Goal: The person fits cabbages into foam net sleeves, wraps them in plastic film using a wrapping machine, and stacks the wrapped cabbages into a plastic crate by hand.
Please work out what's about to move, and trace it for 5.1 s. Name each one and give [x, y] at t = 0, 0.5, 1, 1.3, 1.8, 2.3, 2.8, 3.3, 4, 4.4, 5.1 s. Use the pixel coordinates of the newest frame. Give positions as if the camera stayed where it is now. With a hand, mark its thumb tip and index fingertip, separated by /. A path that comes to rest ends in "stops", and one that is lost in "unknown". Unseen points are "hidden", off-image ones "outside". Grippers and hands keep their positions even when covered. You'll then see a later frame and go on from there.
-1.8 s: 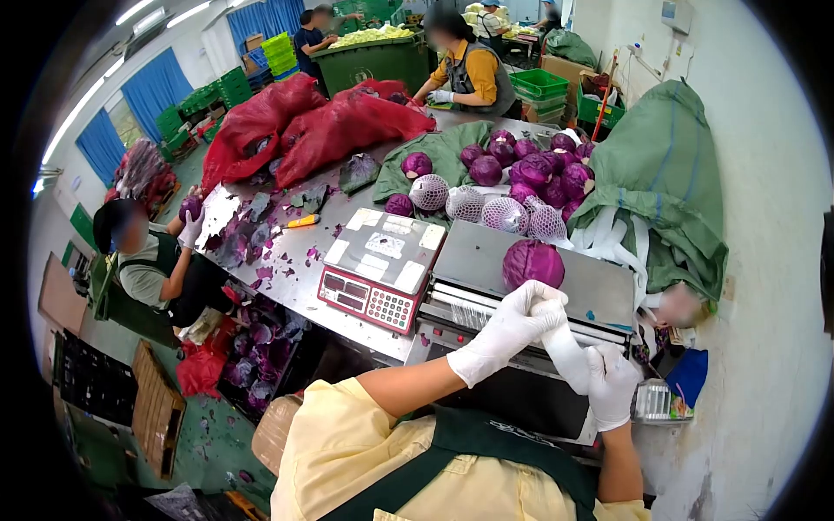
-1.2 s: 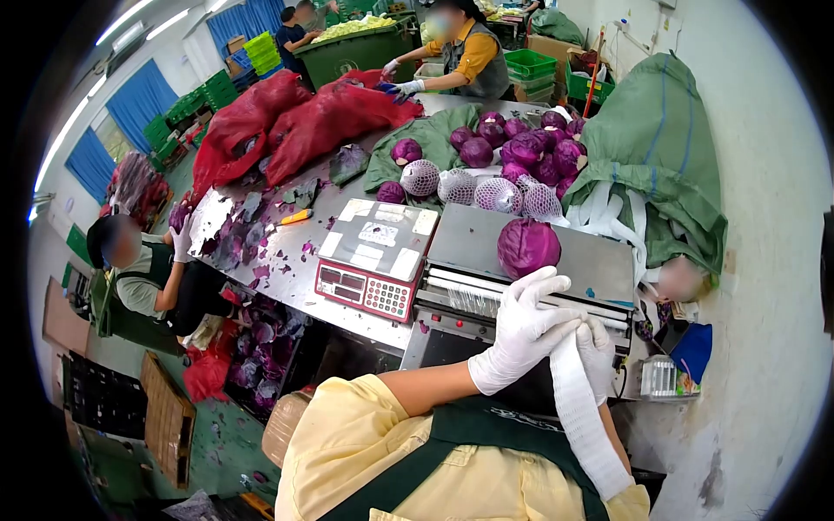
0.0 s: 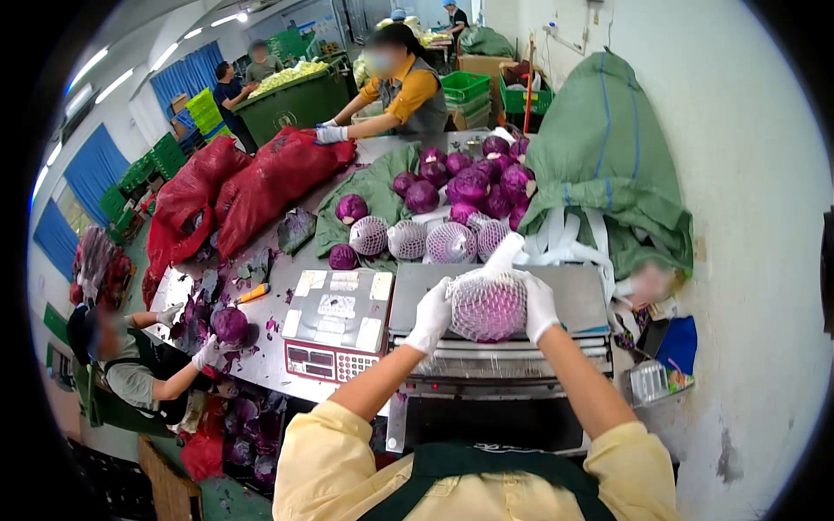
red cabbage: [487, 307] [487, 425] [505, 422] [533, 324] [518, 293] [506, 305] [506, 305] [510, 299] [515, 432] [524, 437] [517, 471]
white foam net sleeve: [489, 297] [486, 428] [505, 416] [525, 317] [518, 293] [508, 306] [508, 306] [511, 298] [516, 432] [526, 438] [518, 471]
clear plastic wrapping film: hidden hidden hidden hidden hidden [507, 361] [506, 357] [507, 318] [502, 409] [513, 438] [510, 468]
left hand: [458, 286]/[458, 283] [439, 354]/[485, 366] [444, 366]/[475, 359] [435, 309]/[445, 288] [491, 264]/[497, 264] [437, 322]/[439, 291] [442, 355]/[444, 355] [502, 322]/[497, 259] [495, 425]/[504, 428] [445, 432]/[453, 450] [508, 459]/[514, 461]
right hand: [523, 275]/[508, 272] [543, 415]/[516, 421] [518, 422]/[508, 395] [562, 298]/[523, 297] [539, 259]/[524, 259] [573, 309]/[569, 292] [577, 356]/[577, 355] [527, 303]/[521, 270] [545, 445]/[530, 448] [576, 441]/[567, 453] [517, 462]/[512, 453]

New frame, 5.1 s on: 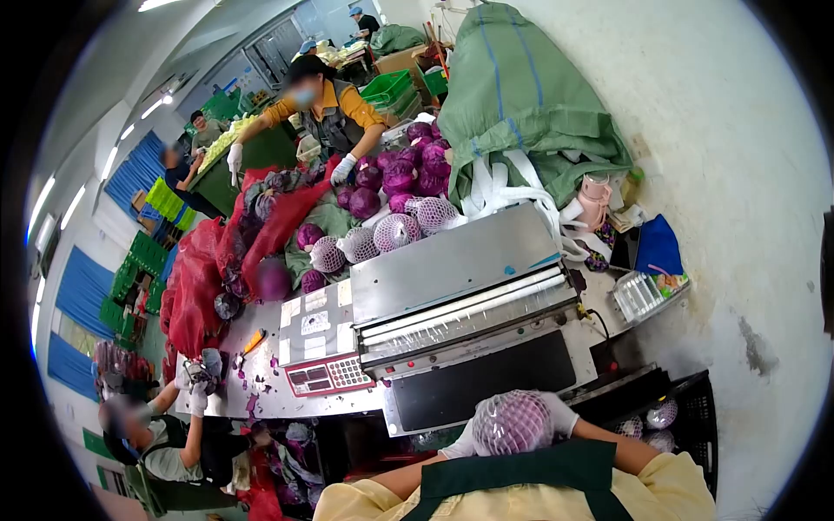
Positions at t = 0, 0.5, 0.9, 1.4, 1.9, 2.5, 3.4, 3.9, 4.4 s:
red cabbage: [512, 425] [507, 438] [659, 493] [650, 459] [644, 469] stops
white foam net sleeve: [512, 425] [508, 439] [659, 493] [650, 459] [644, 469] stops
red cabbage in foam net: [396, 233] [396, 233] [396, 233] [396, 233] [396, 233] [396, 233] [376, 191] [448, 256] [442, 261]
clear plastic wrapping film: [512, 425] [480, 424] [640, 487] [635, 456] [584, 425] [442, 327] hidden hidden [448, 318]
left hand: [498, 415]/[512, 416] [478, 393]/[511, 407] [605, 452]/[602, 448] [608, 432]/[604, 436] [580, 427]/[586, 429] [341, 282]/[355, 274] [331, 187]/[360, 195] [407, 234]/[420, 235] [365, 326]/[372, 305]
right hand: [513, 416]/[507, 408] [562, 407]/[545, 391] [665, 483]/[660, 471] [648, 470]/[649, 454] [628, 446]/[617, 438] [575, 287]/[570, 270] [399, 160]/[404, 167] [458, 219]/[442, 225] [549, 277]/[523, 268]

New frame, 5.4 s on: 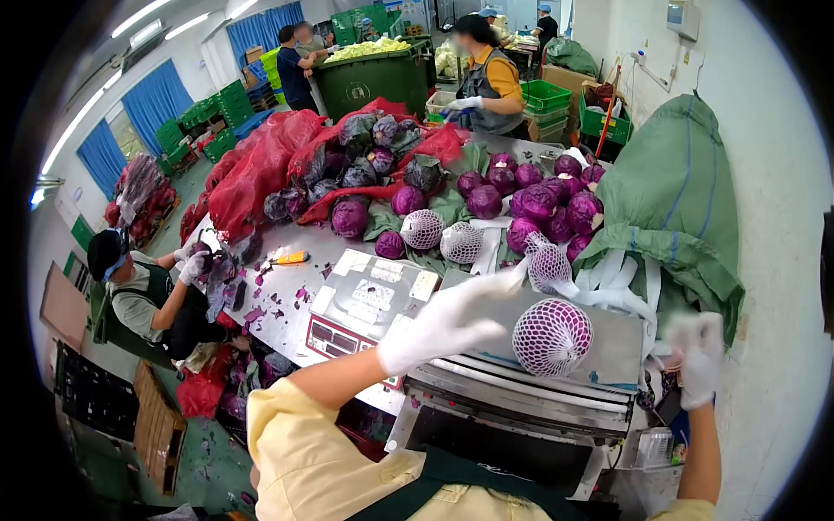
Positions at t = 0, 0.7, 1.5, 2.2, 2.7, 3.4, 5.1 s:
red cabbage in foam net: [551, 337] [526, 456] [518, 491] outside outside outside hidden
clear plastic wrapping film: [560, 352] [510, 437] [508, 487] [475, 518] [457, 504] outside [520, 403]
left hand: [510, 338]/[523, 283] [523, 421]/[537, 455] [437, 456]/[445, 469] [504, 479]/[505, 478] [549, 511]/[551, 507] outside [482, 424]/[489, 429]
right hand: [663, 328]/[665, 320] [547, 477]/[534, 459] [604, 499]/[589, 514] [510, 488]/[500, 488] outside outside [642, 439]/[643, 425]

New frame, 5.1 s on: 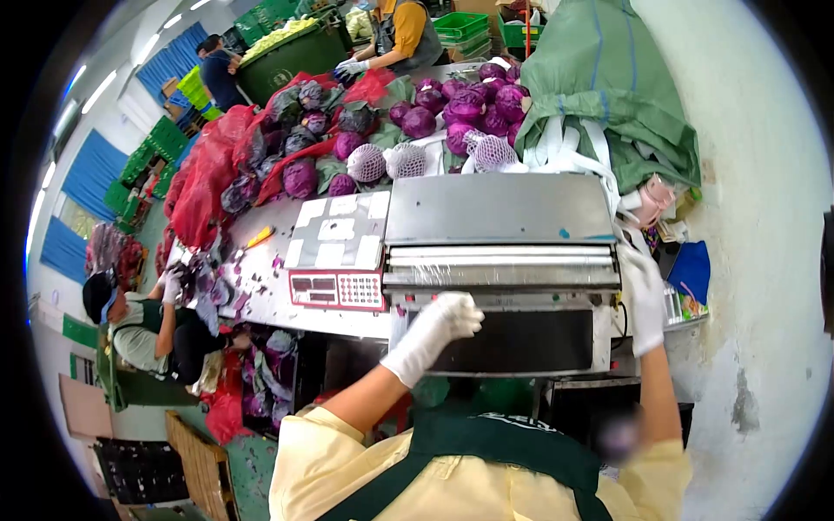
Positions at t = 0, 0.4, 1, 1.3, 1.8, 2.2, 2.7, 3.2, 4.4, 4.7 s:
red cabbage in foam net: [493, 154] [480, 146] [489, 113] [503, 174] [506, 212] [498, 204] [498, 204] [499, 193] [510, 343] [523, 385]
clear plastic wrapping film: [495, 275] [495, 275] [495, 275] [495, 275] [495, 275] [495, 275] [505, 262] [500, 211] [510, 347] [523, 385]
left hand: [460, 295]/[470, 300] [464, 141]/[474, 148] [454, 103]/[465, 117] [473, 139]/[495, 145] [479, 177]/[491, 182] [420, 219]/[426, 201] [437, 255]/[446, 256] [490, 216]/[484, 162] [437, 330]/[442, 348] [473, 385]/[474, 390]
right hand: [630, 268]/[625, 254] [496, 146]/[498, 142] [508, 87]/[503, 88] [513, 135]/[496, 137] [517, 171]/[502, 175] [570, 216]/[554, 190] [577, 261]/[577, 258] [520, 196]/[517, 158] [583, 348]/[578, 367] [557, 399]/[556, 395]

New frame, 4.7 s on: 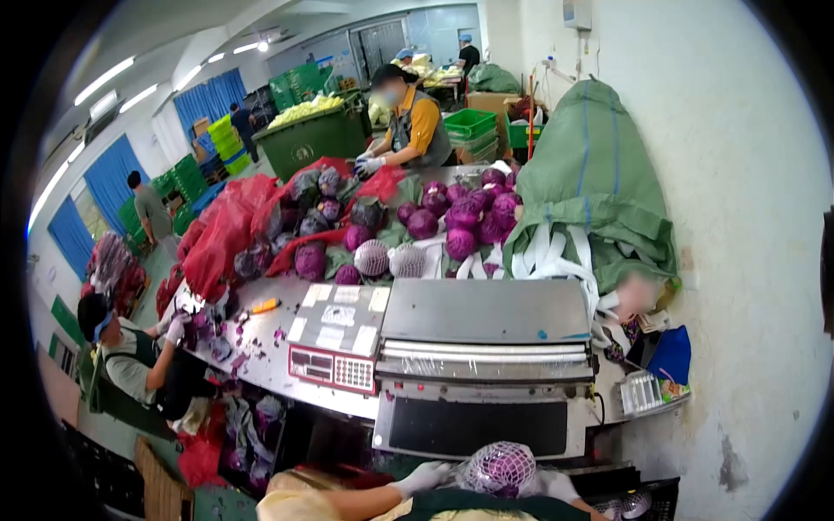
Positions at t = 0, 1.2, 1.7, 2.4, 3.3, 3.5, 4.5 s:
red cabbage in foam net: [502, 470] [443, 468] outside outside hidden hidden hidden
red cabbage in foam net: [407, 260] [407, 260] [407, 260] [407, 260] [407, 260] [408, 261] [508, 313]
clear plastic wrapping film: [502, 470] [443, 468] outside hidden hidden hidden hidden
left hand: [452, 467]/[453, 472] [419, 417]/[458, 438] [572, 508]/[580, 509] [576, 517]/outside [382, 264]/[390, 263] [392, 258]/[399, 262] [478, 272]/[487, 276]
right hand: [534, 483]/[533, 479] [497, 448]/[493, 434] outside outside [423, 248]/[422, 248] [412, 243]/[419, 243] [507, 268]/[504, 279]

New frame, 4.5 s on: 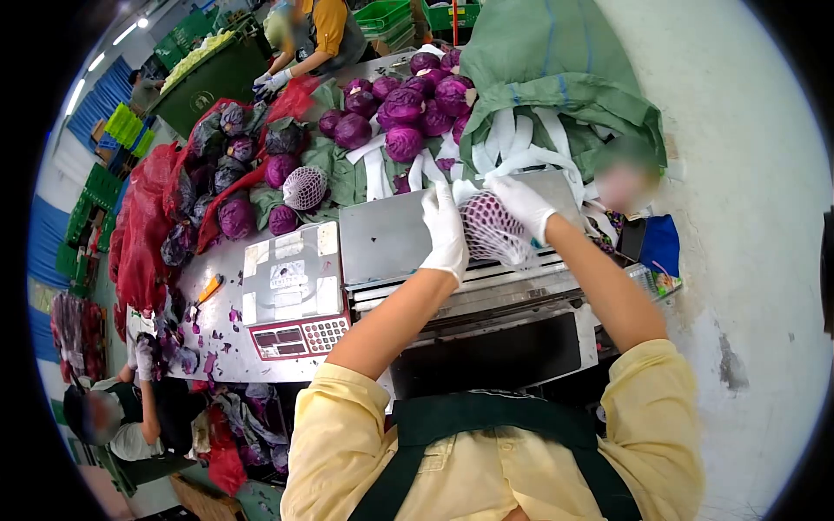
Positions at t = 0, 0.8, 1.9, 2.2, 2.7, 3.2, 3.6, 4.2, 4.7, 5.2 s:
red cabbage in foam net: [493, 225] [488, 227] [486, 214] [502, 292] [508, 366] [518, 396] [509, 399] [477, 440] [608, 441] hidden
clear plastic wrapping film: hidden [485, 297] [490, 227] [491, 287] [490, 351] [505, 399] [509, 399] [481, 441] [611, 443] hidden
left hand: [447, 182]/[456, 182] [429, 208]/[424, 192] [482, 241]/[465, 170] [488, 255]/[492, 270] [467, 387]/[467, 364] [418, 400]/[430, 410] [497, 406]/[500, 399] [483, 397]/[506, 416] [578, 428]/[577, 427] [379, 372]/[393, 360]
right hand: [487, 173]/[480, 185] [529, 206]/[516, 203] [511, 206]/[498, 175] [532, 311]/[515, 286] [554, 371]/[535, 368] [588, 369]/[584, 387] [520, 398]/[515, 397] [541, 406]/[527, 389] [634, 436]/[624, 431] [644, 396]/[644, 391]

